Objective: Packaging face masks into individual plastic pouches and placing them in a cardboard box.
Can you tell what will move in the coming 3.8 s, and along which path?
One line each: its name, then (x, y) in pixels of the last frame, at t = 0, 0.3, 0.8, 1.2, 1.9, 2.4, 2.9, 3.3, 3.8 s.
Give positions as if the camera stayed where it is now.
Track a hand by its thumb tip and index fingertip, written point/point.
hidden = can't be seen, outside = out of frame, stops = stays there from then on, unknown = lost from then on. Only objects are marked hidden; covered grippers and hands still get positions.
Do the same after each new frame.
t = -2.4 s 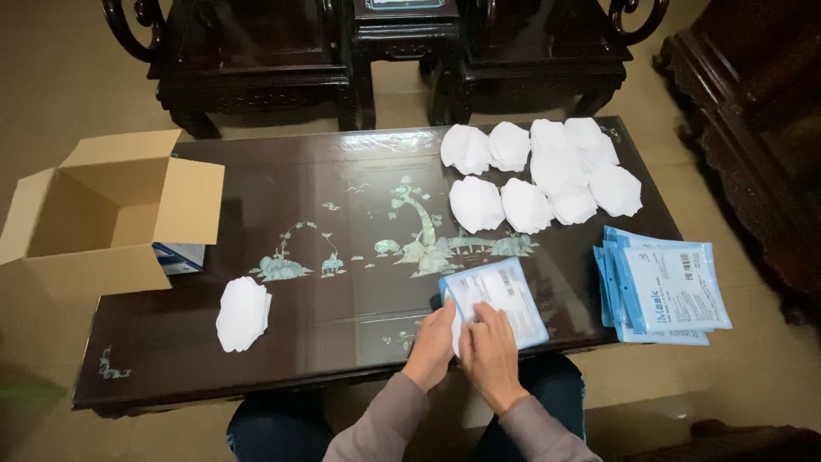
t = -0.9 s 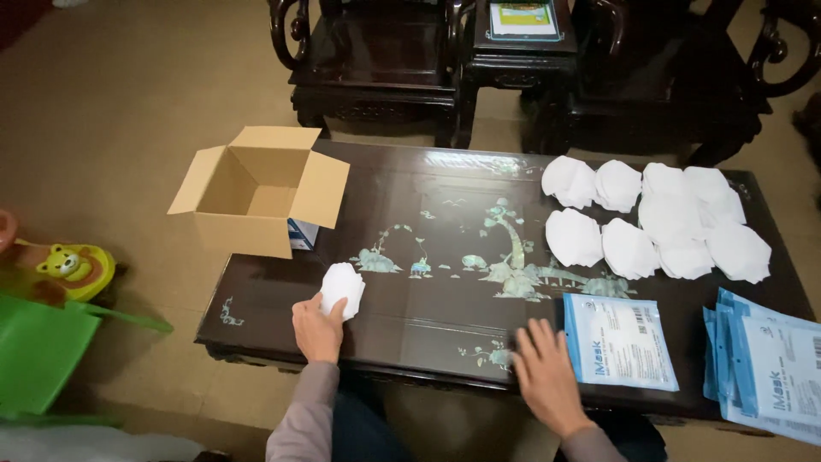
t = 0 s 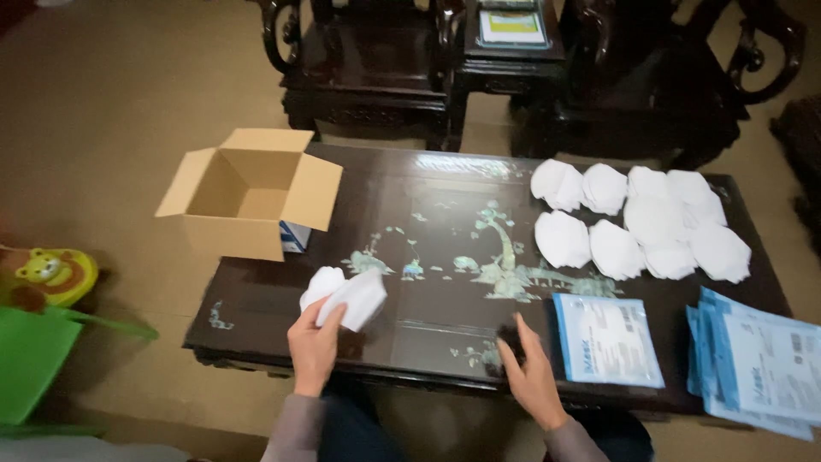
blue and white plastic mask pouch: (608, 340) (608, 340) (608, 340) (608, 340) (610, 338) (582, 338) (559, 341) (531, 336) (520, 335)
white folded face mask: (355, 299) (449, 317) (477, 313) (477, 342) (475, 335) (522, 345) (524, 350) hidden hidden
left hand: (341, 309)/(338, 300) (434, 314)/(422, 294) (471, 325)/(466, 324) (470, 342)/(469, 327) (469, 331)/(471, 328) (514, 343)/(513, 351) (519, 349)/(505, 361) (518, 333)/(526, 348) (502, 331)/(497, 334)
right hand: (501, 347)/(512, 316) (474, 334)/(467, 323) (487, 333)/(486, 330) (501, 332)/(492, 329) (559, 335)/(572, 326) (549, 359)/(553, 352) (534, 355)/(537, 354) (505, 369)/(509, 358) (511, 348)/(516, 321)

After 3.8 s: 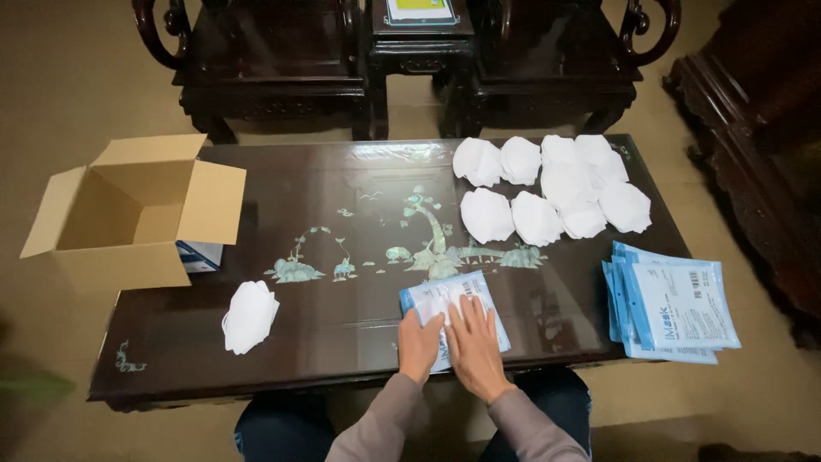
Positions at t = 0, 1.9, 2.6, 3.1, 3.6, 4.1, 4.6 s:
blue and white plastic mask pouch: (454, 317) (528, 298) stops
white folded face mask: (250, 316) (250, 309) (266, 308) (277, 307) (411, 293) (411, 308) (405, 314)
left hand: (438, 316)/(433, 320) (283, 295)/(248, 297) unknown
right hand: (448, 331)/(451, 304) (457, 307)/(448, 289) unknown

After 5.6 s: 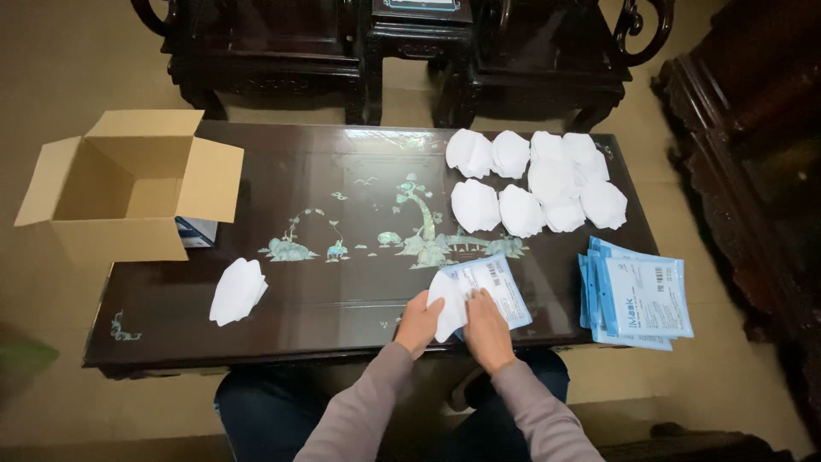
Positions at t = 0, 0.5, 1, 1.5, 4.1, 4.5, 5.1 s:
blue and white plastic mask pouch: (488, 294) (476, 298) (456, 293) (453, 295) (520, 280) stops
white folded face mask: (239, 291) (239, 291) (239, 291) (239, 291) hidden hidden (402, 277)
left hand: (443, 300)/(443, 295) (446, 300)/(444, 305) (449, 292)/(449, 300) (436, 293)/(424, 303) unknown
right hand: (467, 306)/(470, 303) (458, 312)/(463, 307) (441, 321)/(444, 315) (444, 304)/(450, 280) unknown

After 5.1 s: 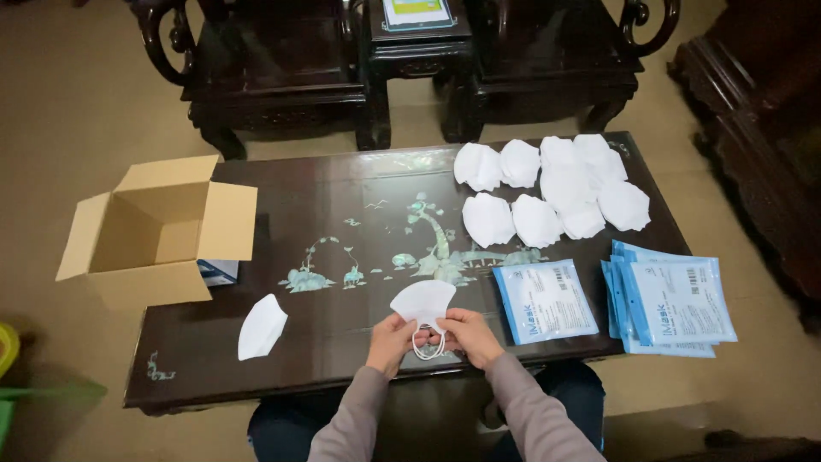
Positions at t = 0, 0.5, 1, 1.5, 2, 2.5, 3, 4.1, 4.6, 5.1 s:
blue and white plastic mask pouch: (545, 302) (545, 302) (547, 301) (509, 311) (496, 317) (496, 314) (478, 318) (544, 305) (535, 303) (535, 303)
white folded face mask: (423, 304) (418, 330) (423, 333) (467, 329) (466, 330) (463, 320) hidden hidden hidden hidden
left hand: (419, 322)/(417, 317) (394, 317)/(417, 315) (419, 324)/(424, 324) (460, 323)/(464, 328) (467, 324)/(464, 329) (467, 319)/(475, 325) (456, 312)/(472, 322) (380, 319)/(359, 297) (276, 324)/(253, 323) (273, 336)/(271, 338)
right hand: (434, 322)/(433, 319) (432, 329)/(434, 322) (502, 312)/(526, 295) (489, 331)/(492, 325) (477, 328)/(482, 324) (479, 325)/(484, 322) (457, 345)/(461, 337) (531, 305)/(538, 284) (457, 325)/(458, 300) unknown

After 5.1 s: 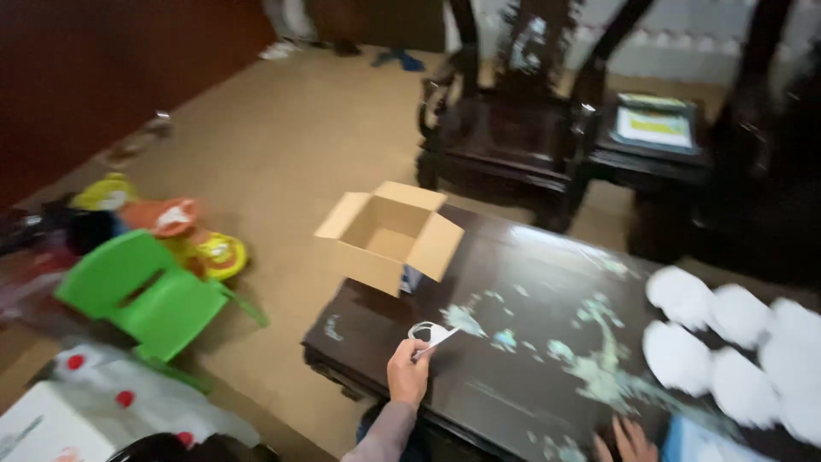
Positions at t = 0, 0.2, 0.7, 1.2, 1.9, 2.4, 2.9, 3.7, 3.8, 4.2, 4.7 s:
blue and white plastic mask pouch: (712, 444) (712, 444) (712, 444) (712, 444) outside outside (678, 459) (623, 439) (617, 439) (599, 420) (597, 415)
white folded face mask: (436, 338) (529, 402) (576, 397) (564, 435) (559, 431) (620, 454) (614, 456) hidden hidden hidden hidden
left hand: (432, 350)/(430, 351) (516, 398)/(510, 399) (560, 408)/(551, 403) (560, 430)/(560, 413) (563, 421)/(562, 421) (614, 441)/(616, 448) (608, 447)/(595, 457) (607, 432)/(611, 439) (599, 429)/(605, 427) (580, 419)/(553, 375) (588, 427)/(578, 387)

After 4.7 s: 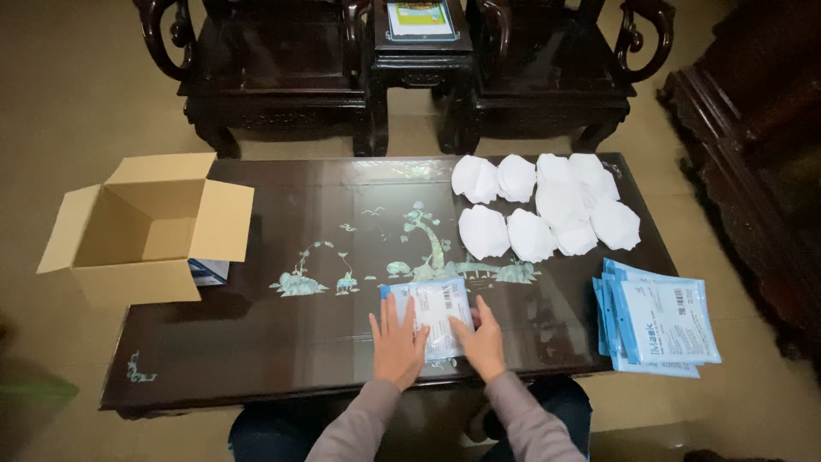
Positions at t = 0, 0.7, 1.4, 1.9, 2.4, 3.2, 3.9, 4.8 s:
blue and white plastic mask pouch: (428, 318) (423, 312) (148, 229) (157, 226) (177, 232) stops
stack of white face masks: (484, 232) (484, 232) (484, 232) (484, 232) (484, 232) (484, 232) (479, 232) (381, 311)
left hand: (428, 330)/(412, 300) (414, 324)/(411, 318) (139, 233)/(97, 238) (142, 223)/(90, 207) (195, 234)/(210, 244) (355, 317)/(340, 299) (359, 317)/(343, 301) (370, 315)/(369, 312)
right hand: (453, 320)/(478, 298) (446, 317)/(447, 315) unknown

